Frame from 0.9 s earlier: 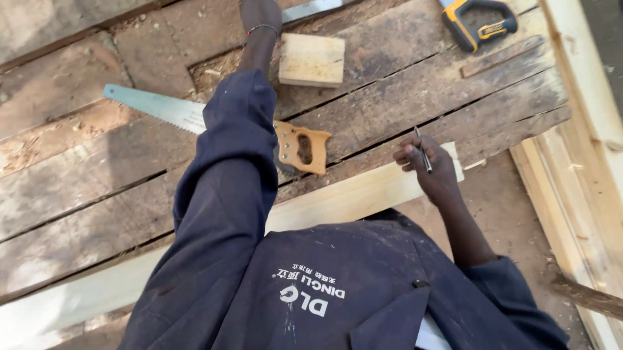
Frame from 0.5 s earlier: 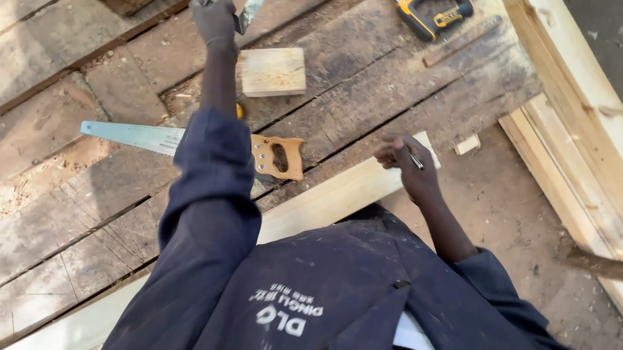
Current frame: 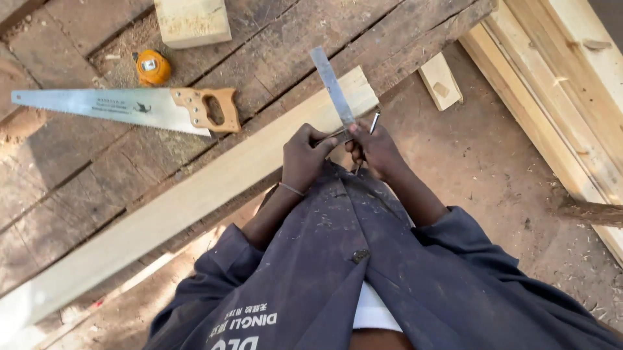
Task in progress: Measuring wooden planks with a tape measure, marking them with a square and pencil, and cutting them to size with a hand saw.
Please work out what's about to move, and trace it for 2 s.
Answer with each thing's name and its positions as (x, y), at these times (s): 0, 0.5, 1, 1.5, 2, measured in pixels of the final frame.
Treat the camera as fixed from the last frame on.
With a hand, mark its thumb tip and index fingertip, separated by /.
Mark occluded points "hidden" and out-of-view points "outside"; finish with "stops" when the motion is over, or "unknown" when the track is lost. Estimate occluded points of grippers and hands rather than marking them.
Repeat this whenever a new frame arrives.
metal try square: (336, 95) (347, 85) (347, 83) (347, 81) (341, 71)
thin silver pencil: (368, 141) (382, 126) (417, 97) (392, 85) (392, 79)
left hand: (336, 134)/(321, 134) (352, 132)/(356, 95) (355, 132)/(357, 93) (351, 134)/(355, 97) (348, 130)/(350, 95)
right hand: (351, 122)/(344, 126) (378, 103)/(365, 114) (432, 83)/(407, 92) (383, 82)/(381, 93) (382, 92)/(385, 95)

